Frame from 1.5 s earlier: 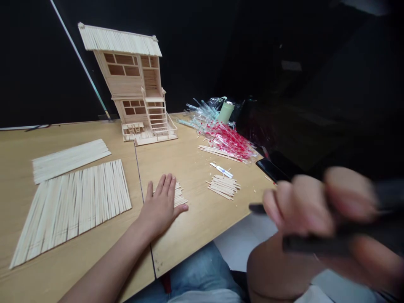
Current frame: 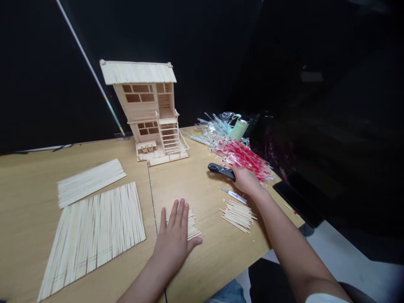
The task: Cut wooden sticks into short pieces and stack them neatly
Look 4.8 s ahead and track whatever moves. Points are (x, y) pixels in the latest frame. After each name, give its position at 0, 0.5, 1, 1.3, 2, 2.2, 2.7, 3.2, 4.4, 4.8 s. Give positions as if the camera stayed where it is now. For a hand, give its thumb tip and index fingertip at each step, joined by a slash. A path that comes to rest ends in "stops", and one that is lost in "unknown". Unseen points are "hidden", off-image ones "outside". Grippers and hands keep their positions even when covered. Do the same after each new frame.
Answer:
black and silver cutting pliers: (222, 172) (224, 160) (197, 177) (195, 181) (200, 173) (196, 178) (188, 186) (182, 191) (180, 186) (179, 185)
long wooden stick: hidden (220, 165) (187, 184) (186, 191) (188, 191) (185, 197) (179, 203) (175, 197) (176, 190) (174, 188)
left hand: (198, 235)/(190, 206) (192, 223)/(187, 206) (176, 217)/(177, 218) (175, 216)/(176, 218) (174, 210)/(177, 203) (172, 206)/(176, 205) (175, 210)/(180, 212) (175, 212)/(176, 221) (174, 209)/(179, 210) (174, 208)/(179, 207)
right hand: (234, 177)/(231, 173) (223, 176)/(221, 169) (184, 190)/(187, 185) (184, 193)/(185, 187) (189, 188)/(190, 181) (185, 192)/(185, 185) (178, 202)/(179, 197) (174, 207)/(174, 201) stops

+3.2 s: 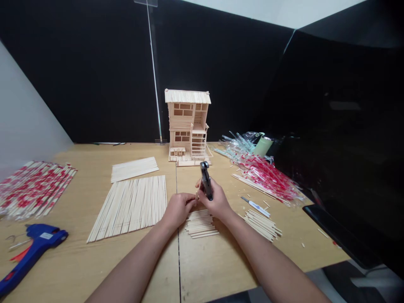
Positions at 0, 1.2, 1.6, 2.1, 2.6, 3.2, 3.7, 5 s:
black and silver cutting pliers: (206, 180) (205, 177) (205, 176) (208, 174) (207, 174) (209, 173) (198, 188) (201, 192)
long wooden stick: (199, 187) (201, 182) (199, 179) (202, 177) (201, 175) (197, 171) (197, 171) hidden
left hand: (197, 202)/(197, 210) (195, 200)/(199, 204) (196, 199)/(200, 200) (197, 196)/(200, 198) (197, 196)/(200, 198) (196, 194)/(197, 199) (186, 194)/(186, 201) unknown
right hand: (198, 192)/(199, 187) (196, 193)/(200, 190) (196, 192)/(200, 188) (198, 190)/(201, 187) (197, 190)/(201, 187) (198, 187)/(202, 184) (196, 200)/(204, 201) (204, 202)/(210, 203)

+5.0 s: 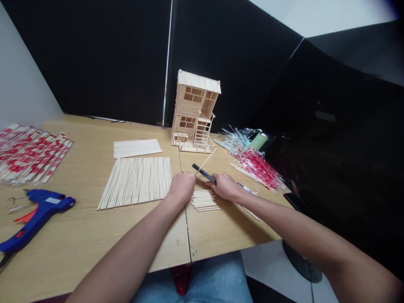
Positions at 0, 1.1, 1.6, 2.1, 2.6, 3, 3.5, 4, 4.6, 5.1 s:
black and silver cutting pliers: (205, 174) (157, 150) (161, 139) (229, 141) (210, 156) (207, 158) (205, 158) (207, 161) (199, 168) (220, 173)
long wooden stick: hidden hidden hidden (214, 158) (202, 167) (201, 167) (200, 166) (193, 162) (194, 163) (216, 166)
right hand: (207, 183)/(212, 184) (171, 152)/(166, 151) (171, 147)/(166, 142) (214, 152)/(219, 151) (205, 168)/(205, 166) (202, 171)/(203, 169) (200, 171)/(202, 170) (204, 171)/(212, 173) (200, 178)/(207, 179) (221, 181)/(226, 183)

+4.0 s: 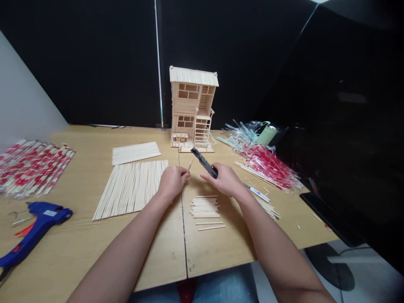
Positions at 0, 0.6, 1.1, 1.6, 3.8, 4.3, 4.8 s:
black and silver cutting pliers: (205, 163) (197, 171) (221, 175) (258, 175) hidden hidden (364, 153)
long wooden stick: (191, 164) (192, 165) (214, 168) (252, 165) hidden hidden hidden
left hand: (189, 174)/(188, 180) (184, 175)/(183, 179) (204, 179)/(202, 183) (244, 172)/(243, 174) (200, 187)/(197, 191) stops
right hand: (201, 174)/(211, 175) (198, 182)/(207, 181) (221, 184)/(228, 186) (255, 184)/(260, 189) unknown

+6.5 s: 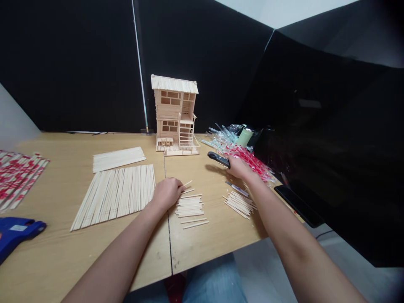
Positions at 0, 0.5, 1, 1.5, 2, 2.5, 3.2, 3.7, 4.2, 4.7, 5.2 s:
black and silver cutting pliers: (219, 159) (199, 149) (198, 157) (192, 160) (192, 161) (193, 162) (193, 164) (192, 164) (192, 164) (190, 171) (186, 174)
long wooden stick: hidden (191, 159) (190, 161) (186, 166) (185, 164) (186, 164) (186, 166) (186, 165) (178, 158) (188, 158) (186, 161)
left hand: (184, 187)/(182, 192) (181, 178)/(182, 178) (184, 183)/(186, 184) (184, 183)/(184, 189) (182, 184)/(183, 188) (183, 182)/(184, 187) (184, 181)/(185, 184) (184, 180)/(186, 185) (176, 174)/(178, 177) (177, 175)/(178, 179) (174, 176)/(173, 179)
right hand: (229, 170)/(226, 160) (190, 165)/(193, 162) (187, 171)/(190, 167) (184, 175)/(189, 171) (183, 175)/(188, 173) (184, 175)/(189, 173) (183, 175)/(189, 174) (184, 175)/(188, 173) (190, 176)/(197, 177) (188, 182)/(197, 182) (186, 185)/(194, 184)

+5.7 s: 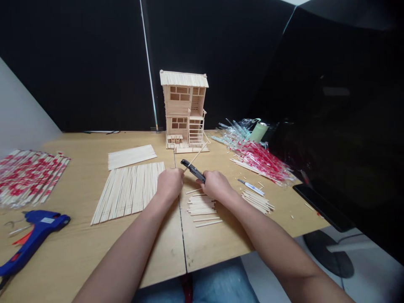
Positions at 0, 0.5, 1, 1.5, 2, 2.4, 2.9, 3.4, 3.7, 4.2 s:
black and silver cutting pliers: (193, 171) (192, 171) (193, 170) (202, 159) (189, 157) (195, 152) (195, 155) (196, 154) stops
long wooden stick: (194, 157) (193, 159) (193, 158) (194, 160) (194, 164) (195, 168) (191, 169) (192, 168) (193, 168) (191, 163)
left hand: (182, 175)/(181, 179) (181, 176)/(180, 180) (181, 174)/(180, 179) (183, 174)/(183, 177) (195, 186)/(192, 191) (191, 174)/(192, 175) (191, 176)/(193, 176) (191, 177)/(193, 177) (193, 177)/(194, 178) (191, 174)/(190, 180)
right hand: (199, 181)/(202, 181) (199, 181)/(202, 182) (196, 179)/(201, 181) (204, 171)/(207, 172) (199, 163)/(198, 162) (200, 167)/(199, 162) (193, 172)/(193, 168) (192, 171)/(193, 167) (192, 171)/(195, 167) (194, 167)/(197, 165)

